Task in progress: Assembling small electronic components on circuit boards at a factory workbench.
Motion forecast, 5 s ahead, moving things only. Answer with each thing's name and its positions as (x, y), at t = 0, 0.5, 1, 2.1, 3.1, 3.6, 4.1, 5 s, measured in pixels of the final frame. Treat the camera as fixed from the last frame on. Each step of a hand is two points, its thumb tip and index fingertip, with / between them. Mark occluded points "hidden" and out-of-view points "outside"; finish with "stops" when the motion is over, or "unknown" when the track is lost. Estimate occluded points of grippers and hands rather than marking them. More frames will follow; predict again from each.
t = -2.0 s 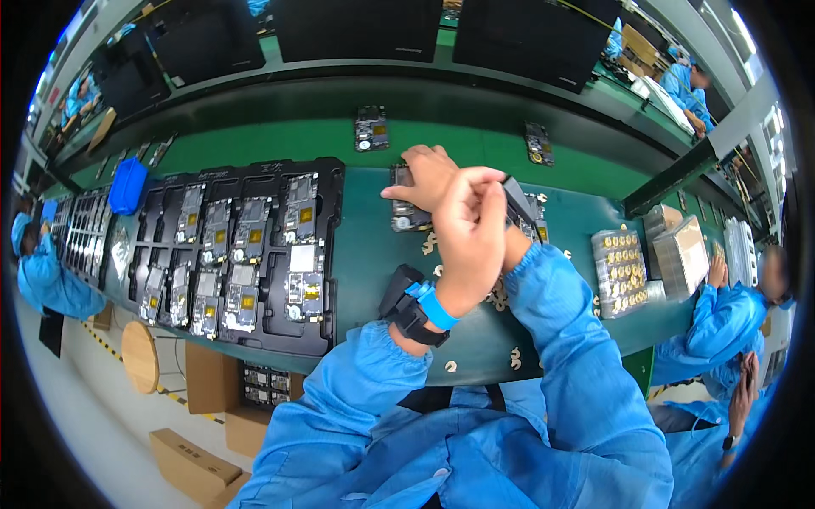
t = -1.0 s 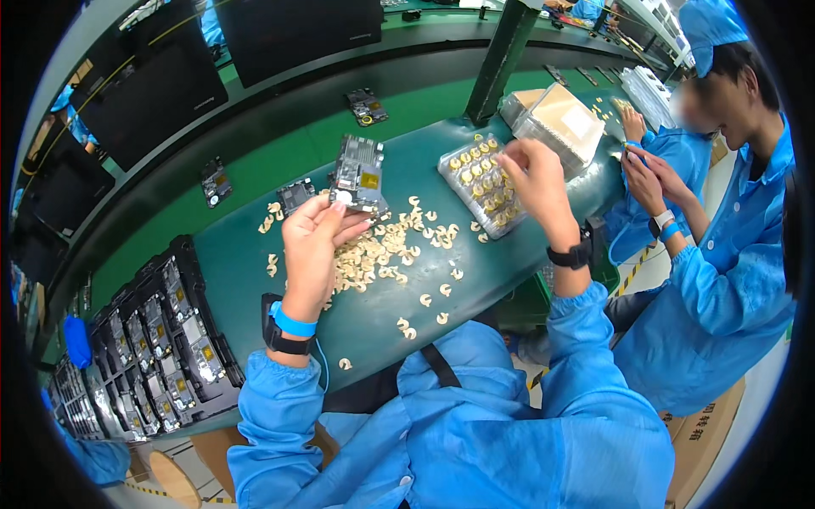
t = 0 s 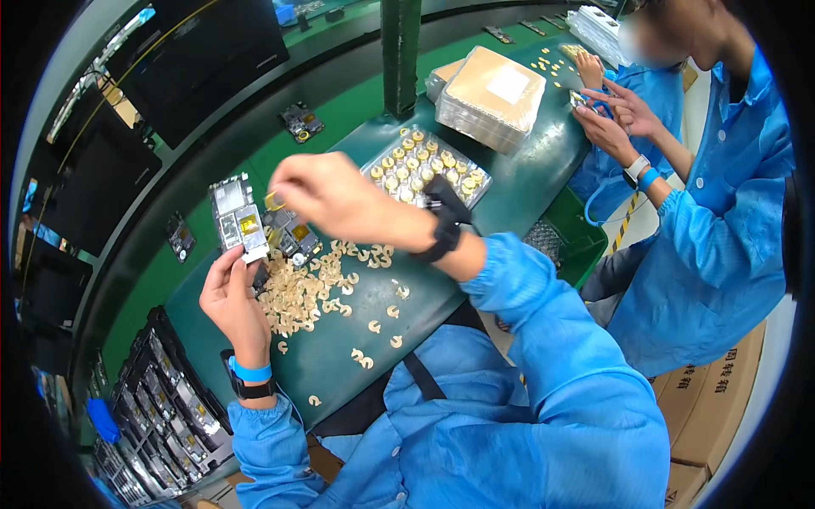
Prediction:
black circuit board with metal shields: (238, 219) (229, 223) (237, 224) (238, 222) (217, 227) (223, 221) (243, 214) (244, 215)
yellow-rimmed coin cell battery: (274, 201) (232, 256) (236, 257) (237, 259) (230, 258) (241, 261) (251, 244) (254, 241)
left hand: (237, 260)/(234, 244) (235, 264)/(239, 255) (233, 265)/(238, 260) (232, 267)/(237, 259) (225, 268)/(223, 257) (245, 266)/(236, 252) (251, 257)/(251, 251) (252, 256)/(249, 242)
right hand: (283, 189)/(285, 189) (240, 249)/(245, 246) (254, 257)/(257, 253) (254, 262)/(257, 256) (242, 264)/(257, 253) (248, 253)/(249, 249) (259, 240)/(253, 236) (260, 234)/(263, 234)

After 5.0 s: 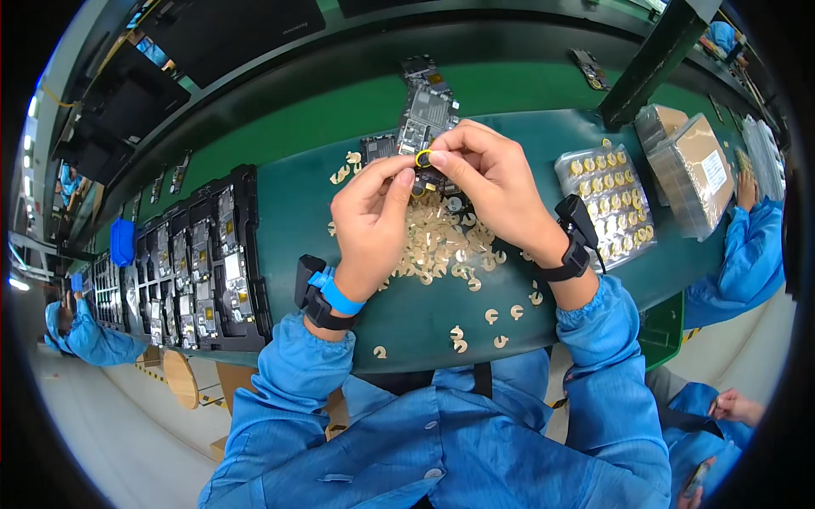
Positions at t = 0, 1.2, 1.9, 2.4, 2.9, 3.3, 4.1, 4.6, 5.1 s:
black circuit board with metal shields: (428, 125) (420, 127) (407, 124) (407, 117) (436, 121) (445, 126) stops
yellow-rimmed coin cell battery: (424, 159) (434, 145) (400, 152) (417, 161) (437, 157) (424, 161) stops
left hand: (412, 174)/(415, 156) (399, 167)/(410, 153) (396, 164)/(397, 154) (405, 163)/(403, 156) (407, 167)/(399, 128) (411, 168)/(417, 137) stops
right hand: (438, 156)/(437, 157) (453, 142)/(441, 149) (436, 174)/(410, 159) (439, 167)/(436, 148) (449, 156)/(448, 158) (438, 157)/(438, 163) (436, 159)/(439, 161) (435, 162)/(440, 165) (435, 168)/(444, 166)

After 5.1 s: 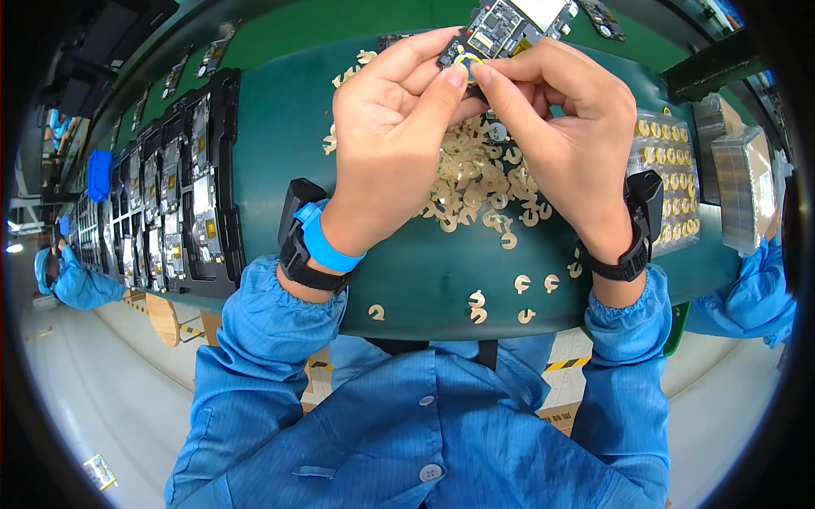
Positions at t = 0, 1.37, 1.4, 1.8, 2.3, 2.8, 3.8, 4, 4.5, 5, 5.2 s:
black circuit board with metal shields: (509, 28) (506, 29) (507, 29) (509, 31) (500, 16) (497, 12) outside outside outside (537, 2) outside
yellow-rimmed coin cell battery: (467, 67) (452, 63) (452, 63) (449, 63) (448, 52) (449, 52) (471, 39) (453, 54) (448, 56) (447, 62) (454, 58)
left hand: (457, 68)/(467, 30) (447, 61)/(457, 26) (446, 62)/(456, 27) (444, 61)/(454, 30) (428, 56)/(444, 22) (429, 54)/(443, 23) (466, 60)/(460, 27) (481, 67)/(476, 20) (472, 67)/(476, 16) (468, 64)/(472, 14) (467, 60)/(480, 14)
right hand: (491, 77)/(503, 78) (480, 74)/(479, 52) (479, 73)/(479, 51) (478, 73)/(478, 55) (494, 83)/(472, 53) (488, 87)/(469, 57) (544, 35)/(574, 32) (537, 51)/(577, 53) (549, 66)/(596, 77) (543, 74)/(587, 81) (548, 66)/(592, 72)

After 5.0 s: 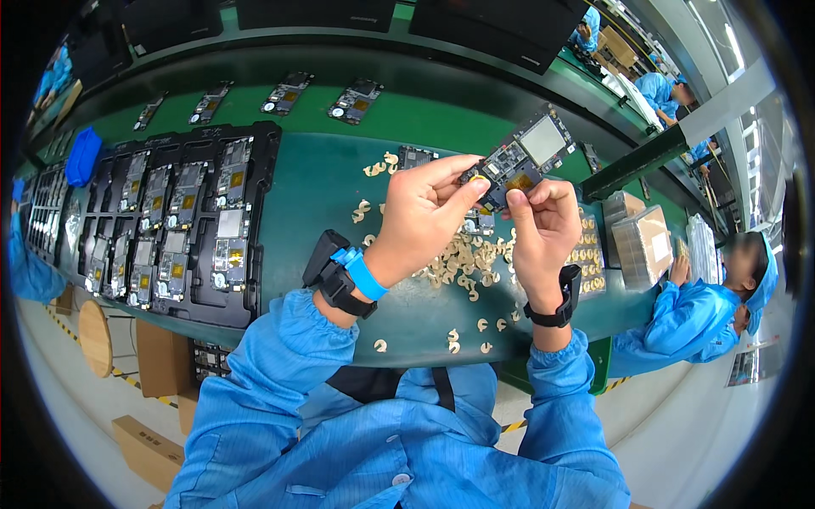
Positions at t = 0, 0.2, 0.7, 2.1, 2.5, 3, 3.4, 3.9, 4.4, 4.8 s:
black circuit board with metal shields: (521, 159) (521, 157) (519, 159) (578, 155) stops
yellow-rimmed coin cell battery: (480, 185) (484, 184) (483, 185) (547, 147) stops
yellow-rimmed coin cell battery: hidden hidden hidden (448, 196) (457, 179) (466, 179) (463, 177) (463, 181) stops
left hand: (480, 185)/(485, 157) (482, 183)/(490, 158) (476, 181)/(487, 160) (414, 191)/(396, 173) (453, 180)/(450, 182) (457, 171)/(462, 167) (458, 174)/(460, 173) (460, 174)/(467, 168) (458, 179)/(461, 172) (458, 179)/(458, 168)
right hand: (512, 193)/(534, 197) (516, 190)/(537, 193) (514, 192)/(534, 193) (452, 206)/(452, 190) (461, 193)/(457, 168) (468, 187)/(460, 183) (471, 184)/(470, 176) (473, 182)/(473, 173) (470, 188)/(470, 184) (467, 190)/(467, 189)

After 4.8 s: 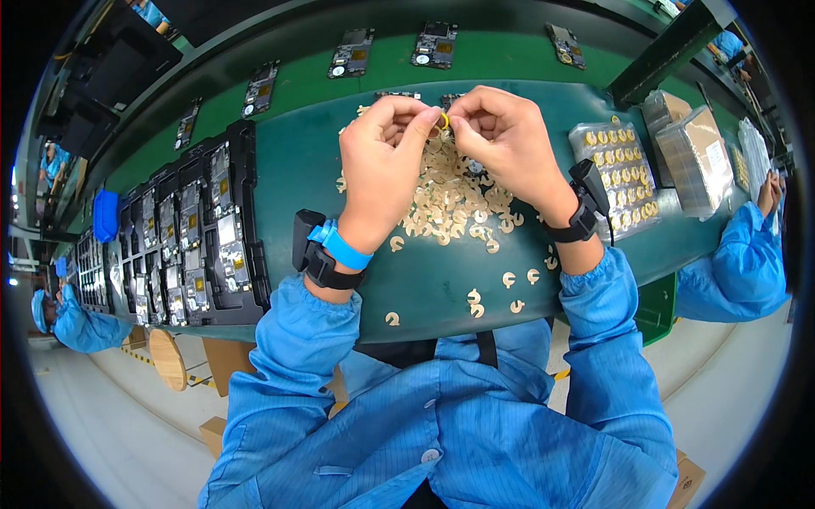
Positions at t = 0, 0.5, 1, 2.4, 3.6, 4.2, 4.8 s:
black circuit board with metal shields: (469, 137) (469, 137) (469, 137) (471, 130) (456, 85) (460, 102) (457, 112)
yellow-rimmed coin cell battery: (443, 120) (420, 107) (449, 110) (517, 75) (529, 63) (456, 121) (457, 116)
left hand: (435, 115)/(435, 102) (419, 107)/(424, 100) (432, 114)/(435, 119) (455, 165)/(453, 156) (433, 108)/(454, 95) (439, 113)/(458, 98) (450, 119)/(461, 99)
right hand: (453, 125)/(454, 123) (455, 152)/(460, 152) (462, 117)/(463, 107) (495, 121)/(521, 81) (494, 92)/(530, 62) (469, 121)/(470, 118) (468, 121)/(472, 118)

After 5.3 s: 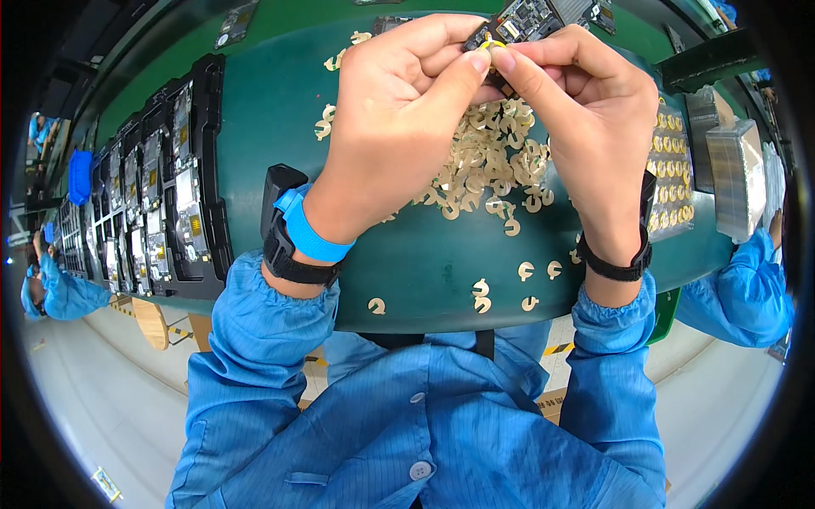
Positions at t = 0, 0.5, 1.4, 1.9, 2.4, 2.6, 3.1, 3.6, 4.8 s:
black circuit board with metal shields: (522, 28) (520, 26) (504, 33) (505, 36) (528, 5) outside (511, 0) outside outside
black circuit board with metal shields: (393, 25) (393, 25) (393, 25) (393, 25) (393, 25) (393, 25) (393, 25) hidden (404, 87)
yellow-rimmed coin cell battery: (493, 51) (489, 51) (482, 52) (482, 57) (472, 50) (471, 45) (463, 48) hidden outside
left hand: (486, 55)/(498, 28) (484, 50)/(497, 27) (474, 51)/(491, 28) (475, 57)/(491, 31) (473, 46)/(488, 26) (478, 50)/(491, 28) (459, 45)/(474, 28) (426, 37)/(427, 20) (378, 42)/(388, 25)
right hand: (508, 61)/(509, 54) (506, 57)/(512, 50) (520, 58)/(517, 41) (519, 64)/(514, 45) (503, 59)/(496, 40) (502, 62)/(498, 41) (513, 44)/(512, 45) outside (409, 71)/(438, 48)

